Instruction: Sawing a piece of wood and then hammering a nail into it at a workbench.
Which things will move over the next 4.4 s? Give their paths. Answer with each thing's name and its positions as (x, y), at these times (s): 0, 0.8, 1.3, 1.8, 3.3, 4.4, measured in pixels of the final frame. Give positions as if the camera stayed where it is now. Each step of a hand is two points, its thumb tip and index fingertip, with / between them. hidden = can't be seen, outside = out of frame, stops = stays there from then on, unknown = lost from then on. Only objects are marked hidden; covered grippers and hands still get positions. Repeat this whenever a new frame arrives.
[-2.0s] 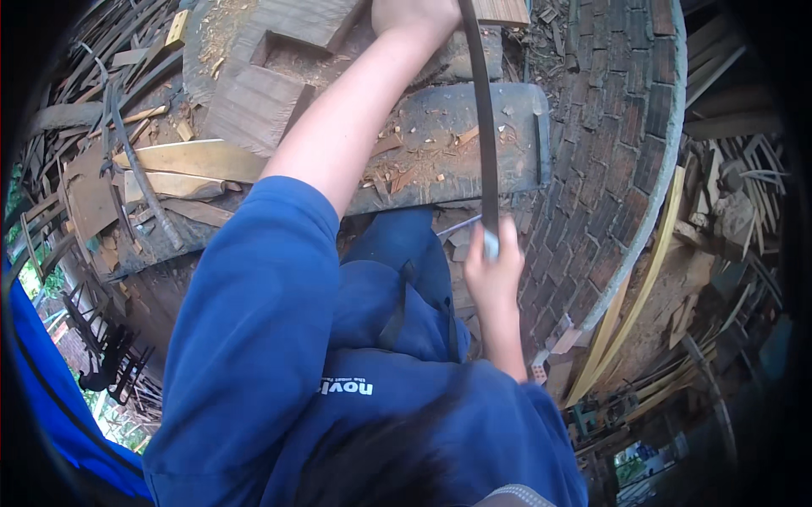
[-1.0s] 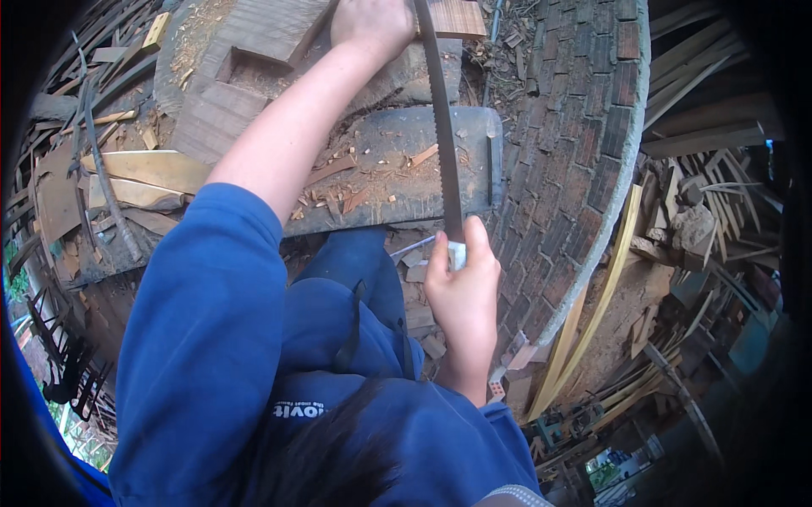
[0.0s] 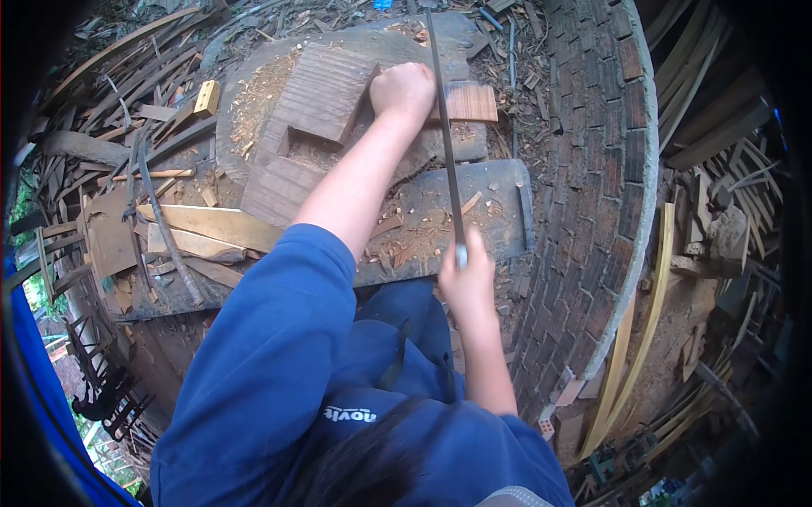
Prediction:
hand saw with black and white handle: (449, 152) (453, 207) (438, 150) (449, 142) (451, 168) (458, 181)
left hand: (425, 65)/(415, 82) (419, 64)/(410, 80) (421, 68)/(412, 83) (420, 62)/(410, 79) (420, 56)/(411, 66) (415, 54)/(408, 65)
right hand: (451, 253)/(461, 250) (453, 288)/(462, 289) (431, 239)/(441, 233) (448, 241)/(457, 228) (445, 230)/(453, 228) (457, 259)/(468, 258)

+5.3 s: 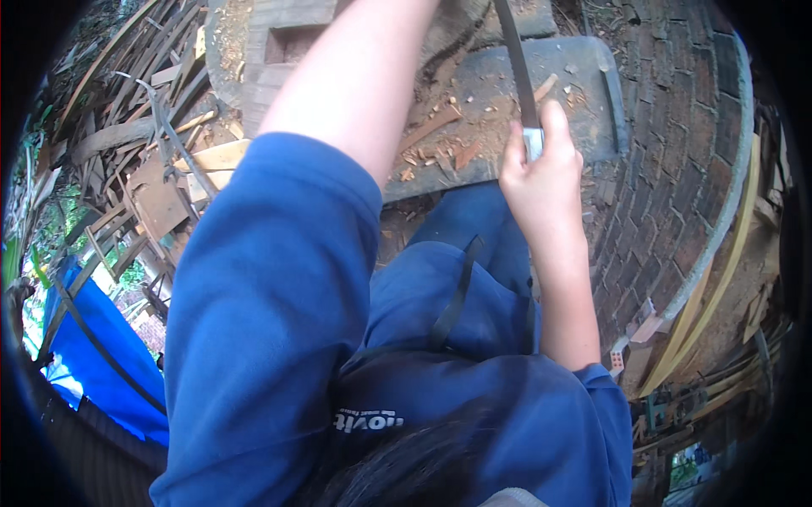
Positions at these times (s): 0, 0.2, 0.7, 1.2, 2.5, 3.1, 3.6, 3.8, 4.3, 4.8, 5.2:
hand saw with black and white handle: (515, 53) (501, 16) (509, 68) (520, 116) (511, 56) (502, 37) outside (510, 41) (516, 80) (640, 223) (639, 226)
right hand: (512, 125)/(528, 124) (501, 84)/(516, 80) (501, 152)/(516, 153) (524, 224)/(541, 223) (515, 137)/(529, 122) (514, 117)/(525, 97) (499, 66)/(509, 43) (530, 128)/(536, 116) (547, 241)/(559, 247) (602, 297)/(601, 301) (598, 307)/(597, 315)

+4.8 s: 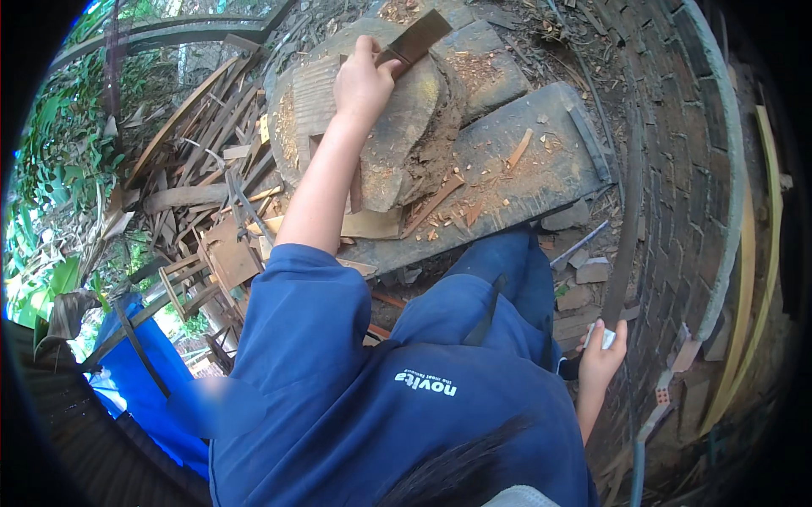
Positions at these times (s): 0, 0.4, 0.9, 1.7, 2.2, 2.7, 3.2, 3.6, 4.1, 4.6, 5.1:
hand saw with black and white handle: (628, 241) (624, 243) (604, 214) (475, 149) (482, 158) (472, 156) (469, 158) (466, 168) (473, 191) hidden (484, 147)
small reddish wooden block: (403, 48) (389, 46) (413, 69) (432, 91) (437, 84) (440, 87) (439, 88) (439, 78) (445, 86) (425, 59) (427, 69)
left hand: (388, 58)/(371, 46) (383, 67)/(373, 62) (398, 86)/(388, 72) (421, 105)/(408, 86) (407, 79)/(404, 82) (411, 79)/(407, 83) (413, 80)/(407, 84) (419, 80)/(413, 80) (437, 89)/(423, 85) (424, 70)/(401, 66) (402, 66)/(392, 67)
right hand: (600, 318)/(603, 323) (596, 327)/(597, 336) (581, 316)/(584, 321) (512, 247)/(524, 256) (518, 265)/(528, 272) (507, 259)/(518, 264) (504, 257)/(516, 268) (501, 269)/(517, 279) (525, 306)/(550, 283) unknown

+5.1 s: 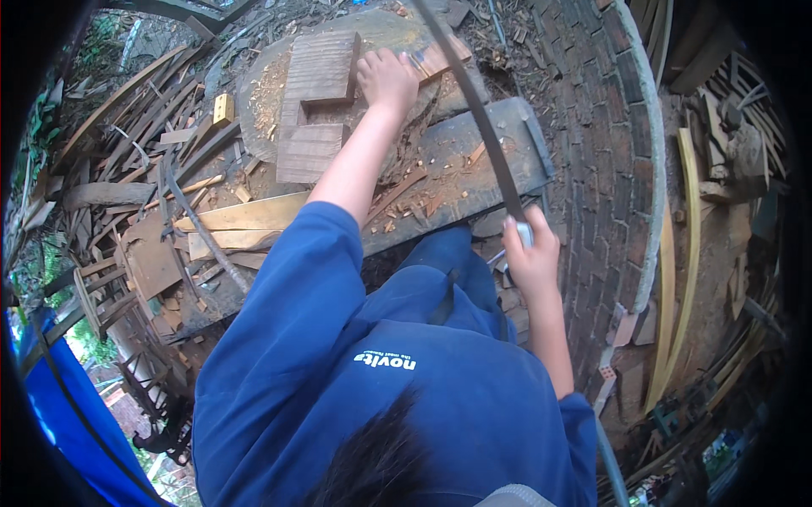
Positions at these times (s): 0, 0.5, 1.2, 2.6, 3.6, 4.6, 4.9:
hand saw with black and white handle: (486, 127) (494, 146) (488, 135) (437, 91) (452, 117) (468, 128) (472, 159)
small reddish wooden block: (421, 66) (408, 75) (383, 78) (423, 67) (424, 67) (415, 47) (420, 55)
left hand: (401, 58)/(389, 58) (396, 52)/(386, 59) (390, 48)/(378, 66) (398, 50)/(393, 62) (402, 48)/(400, 60) (393, 36)/(392, 46) (395, 37)/(392, 46)
right hand: (511, 224)/(521, 228) (496, 199)/(501, 203) (497, 185)/(501, 184) (472, 184)/(476, 178) (474, 186)/(479, 186) (493, 225)/(498, 230) (496, 249)/(500, 250)

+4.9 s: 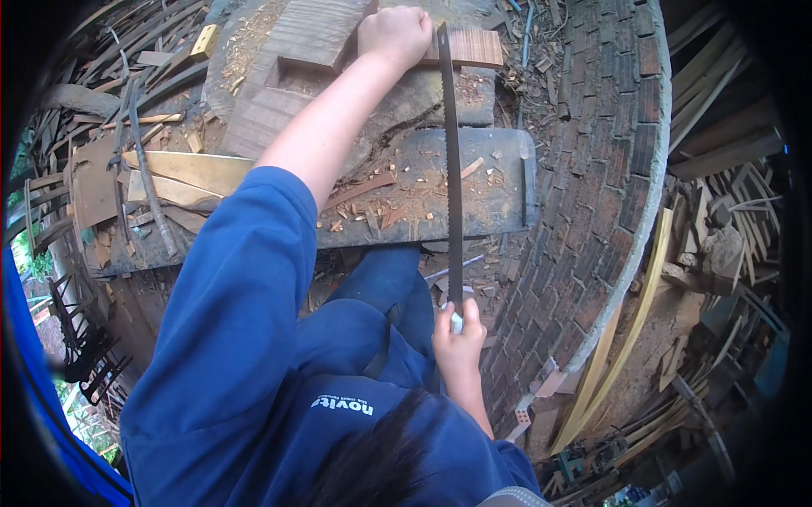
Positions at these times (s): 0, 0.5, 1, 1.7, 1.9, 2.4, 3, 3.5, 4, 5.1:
hand saw with black and white handle: (454, 184) (457, 160) (456, 116) (461, 135) (452, 74) (452, 84) (447, 130) (450, 80) (453, 111) (532, 272)
small reddish wooden block: (441, 47) (447, 56) (445, 54) (450, 63) (445, 56) (441, 57) (439, 51) (444, 46) (446, 45) (453, 46)
left hand: (422, 17)/(414, 26) (426, 24)/(419, 34) (428, 26)/(421, 36) (435, 35)/(428, 44) (430, 32)/(423, 42) (427, 26)/(418, 36) (425, 23)/(416, 32) (426, 20)/(419, 27) (424, 12)/(414, 21) (422, 6)/(417, 17)
right hand: (449, 292)/(452, 295) (451, 261)/(459, 257) (455, 204)/(463, 197) (458, 230)/(464, 226) (456, 192)/(464, 189) (444, 191)/(453, 178) (442, 211)/(452, 196) (447, 182)/(456, 170) (448, 197)/(457, 183) (471, 379)/(470, 382)

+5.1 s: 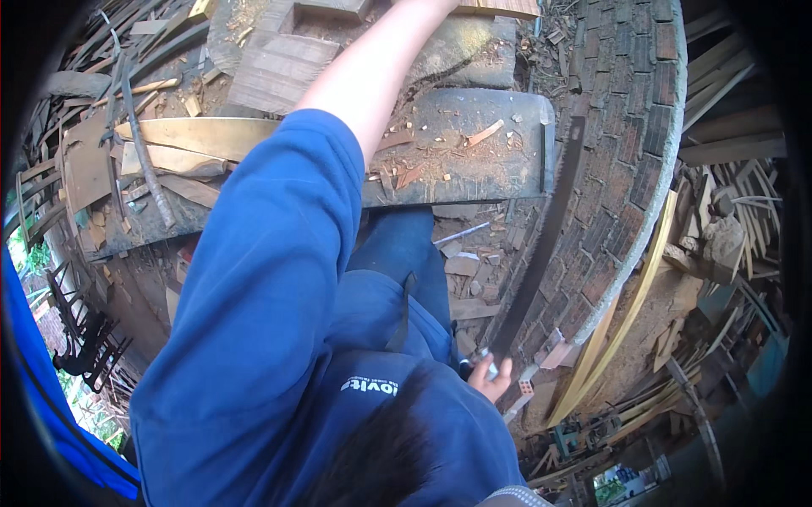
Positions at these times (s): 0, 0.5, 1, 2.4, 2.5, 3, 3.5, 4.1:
hand saw with black and white handle: (548, 241) (485, 147) (511, 144) (489, 162) (491, 160) (494, 164) (488, 153) (553, 149)
small reddish wooden block: (480, 6) (447, 19) (434, 218) (450, 243) (449, 248) (442, 241) (419, 221) (308, 212)
left hand: outside (444, 42)/outside (421, 237)/(436, 198) (438, 261)/(439, 231) (441, 270)/(447, 238) (435, 263)/(439, 239) (433, 255)/(438, 206) (324, 229)/(313, 195)
right hand: (485, 348)/(484, 352) (467, 210)/(487, 207) (487, 201)/(488, 206) (491, 226)/(482, 236) (495, 229)/(485, 239) (504, 220)/(496, 232) (493, 224)/(493, 224) (474, 235)/(496, 229)

